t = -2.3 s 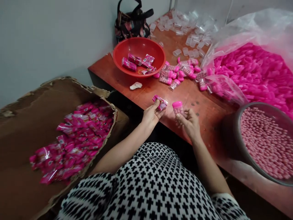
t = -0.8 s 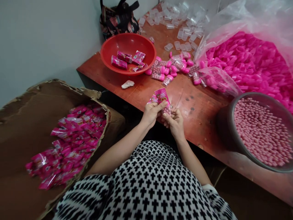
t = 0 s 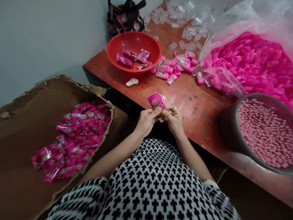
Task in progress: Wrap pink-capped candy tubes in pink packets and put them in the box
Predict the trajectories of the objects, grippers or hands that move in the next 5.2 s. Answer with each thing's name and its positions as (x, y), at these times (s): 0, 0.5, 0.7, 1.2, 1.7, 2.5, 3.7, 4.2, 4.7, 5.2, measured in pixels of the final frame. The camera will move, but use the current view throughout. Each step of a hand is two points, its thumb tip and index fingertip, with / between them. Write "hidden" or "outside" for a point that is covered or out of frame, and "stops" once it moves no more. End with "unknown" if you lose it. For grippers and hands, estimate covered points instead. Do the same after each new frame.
pink printed packet: hidden (159, 100) (159, 100) (158, 101) (160, 104) (156, 101) (162, 95) (165, 93) (166, 95) (107, 95)
pink-capped candy tube: (200, 78) (200, 78) (200, 78) (200, 78) (200, 78) (186, 89) (167, 108) (168, 105) (167, 100) (110, 96)
left hand: (160, 108)/(160, 113) (160, 104)/(160, 99) (158, 100)/(160, 99) (159, 101)/(160, 100) (164, 102)/(164, 104) (156, 97)/(156, 99) (166, 96)/(165, 97) (171, 98)/(168, 103) (171, 101)/(169, 106) (115, 102)/(130, 99)
right hand: (164, 110)/(166, 111) (167, 109)/(168, 112) (168, 104)/(169, 107) (167, 105)/(168, 108) (164, 100)/(165, 93) (192, 87)/(189, 81) (167, 109)/(169, 108) (169, 108)/(170, 107) (169, 106)/(172, 104) (162, 106)/(164, 106)

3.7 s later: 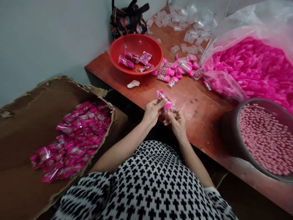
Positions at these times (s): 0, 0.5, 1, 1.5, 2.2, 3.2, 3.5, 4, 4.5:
pink printed packet: (163, 98) (166, 96) (167, 98) (108, 99) hidden hidden hidden hidden hidden
pink-capped candy tube: (168, 111) (169, 108) (168, 104) (112, 100) hidden hidden hidden hidden hidden
pink printed packet: hidden hidden hidden (159, 103) (159, 103) (158, 103) (164, 100) (165, 104) (162, 101)
left hand: (168, 100)/(166, 101) (172, 102)/(169, 107) (172, 105)/(170, 110) (116, 105)/(131, 103) (159, 103)/(160, 102) (157, 104)/(158, 101) (161, 105)/(162, 100) (165, 105)/(164, 106) (159, 100)/(160, 102)
right hand: (168, 113)/(170, 111) (169, 111)/(171, 111) (170, 110)/(173, 107) (163, 109)/(165, 109) (169, 103)/(169, 107) (169, 106)/(170, 109) (165, 100)/(168, 98) (197, 87)/(196, 88) (201, 90)/(204, 88)

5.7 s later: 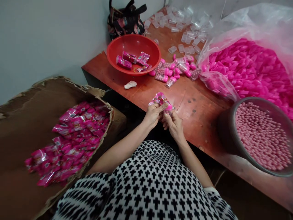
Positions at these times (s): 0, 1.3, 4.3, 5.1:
pink printed packet: (164, 101) (111, 96) hidden hidden
pink-capped candy tube: (168, 112) (113, 98) hidden hidden
pink printed packet: hidden (156, 102) (150, 101) (157, 98)
pink-capped candy tube: (171, 82) (171, 82) (173, 103) (162, 112)
left hand: (168, 103)/(165, 108) (119, 102)/(131, 100) (153, 100)/(150, 104) (161, 103)/(161, 103)
right hand: (166, 114)/(166, 118) (163, 112)/(166, 112) (168, 105)/(168, 105) (158, 113)/(160, 116)

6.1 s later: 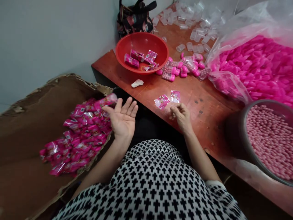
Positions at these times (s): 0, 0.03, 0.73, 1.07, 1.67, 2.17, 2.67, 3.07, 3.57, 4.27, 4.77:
pink printed packet: (175, 97) (175, 97) (180, 96) (177, 103) (167, 98) (149, 94) (151, 98) (157, 95) (165, 95) (170, 93) (161, 98)
pink-capped candy tube: hidden hidden hidden hidden hidden (177, 86) (172, 97) (167, 108) (171, 107) (171, 105) (162, 102)
left hand: (117, 101)/(129, 100) (115, 101)/(127, 99) (177, 100)/(180, 99) (175, 100)/(175, 99) (168, 99)/(168, 103) (153, 94)/(150, 100) (152, 93)/(153, 96) (158, 94)/(159, 97) (170, 97)/(169, 100) (174, 100)/(172, 105) (166, 103)/(165, 107)
right hand: (171, 107)/(173, 111) (173, 107)/(175, 111) (188, 95)/(188, 93) (180, 97)/(184, 91) (168, 86)/(168, 85) (181, 87)/(176, 84) unknown

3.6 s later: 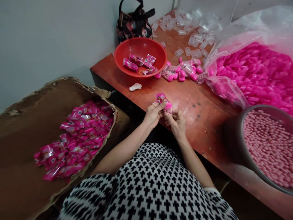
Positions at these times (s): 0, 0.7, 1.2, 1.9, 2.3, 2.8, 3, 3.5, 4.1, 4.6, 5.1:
pink-capped candy tube: (168, 111) (168, 110) (159, 107) hidden hidden hidden hidden hidden hidden hidden hidden
pink printed packet: hidden hidden hidden (162, 106) (163, 106) (158, 108) (154, 104) (154, 104) (153, 99) (161, 100) (167, 98)
pink-capped candy tube: hidden hidden hidden hidden hidden hidden hidden (184, 95) (169, 112) (166, 114) (167, 111)
left hand: (167, 101)/(166, 105) (171, 105)/(169, 109) (162, 108)/(162, 112) (161, 106)/(162, 103) (162, 103)/(163, 103) (160, 107)/(159, 109) (155, 105)/(154, 108) (153, 104)/(154, 103) (155, 99)/(155, 101) (165, 102)/(163, 105) (170, 106)/(167, 111)
right hand: (167, 113)/(170, 114) (168, 112)/(170, 113) (164, 111)/(167, 110) (170, 106)/(170, 108) (165, 102)/(169, 97) (180, 79)/(179, 80) (181, 74)/(181, 70) (190, 93)/(185, 87) (168, 114)/(168, 117) (165, 114)/(164, 117) (166, 113)/(165, 114)

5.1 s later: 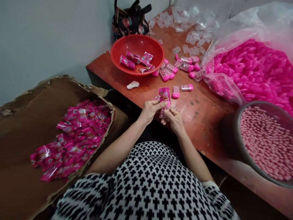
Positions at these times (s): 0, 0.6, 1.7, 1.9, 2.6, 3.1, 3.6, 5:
pink printed packet: (164, 95) (160, 101) hidden hidden hidden hidden hidden hidden
pink printed packet: hidden hidden (163, 99) (162, 104) (154, 106) (153, 101) (160, 98) (165, 97)
pink-capped candy tube: (175, 92) (175, 92) (175, 92) (175, 92) (174, 93) (162, 112) (164, 111) (167, 109)
left hand: (168, 104)/(165, 108) (167, 109)/(166, 112) (161, 102)/(162, 98) (160, 98)/(162, 100) (152, 103)/(152, 106) (153, 97)/(153, 100) (165, 101)/(162, 101) (164, 103)/(164, 108)
right hand: (164, 110)/(163, 112) (164, 110)/(167, 110) (164, 99)/(169, 95) (164, 100)/(169, 95) (179, 91)/(172, 90) (166, 115)/(164, 114) (166, 115)/(166, 113) (169, 113)/(167, 113)

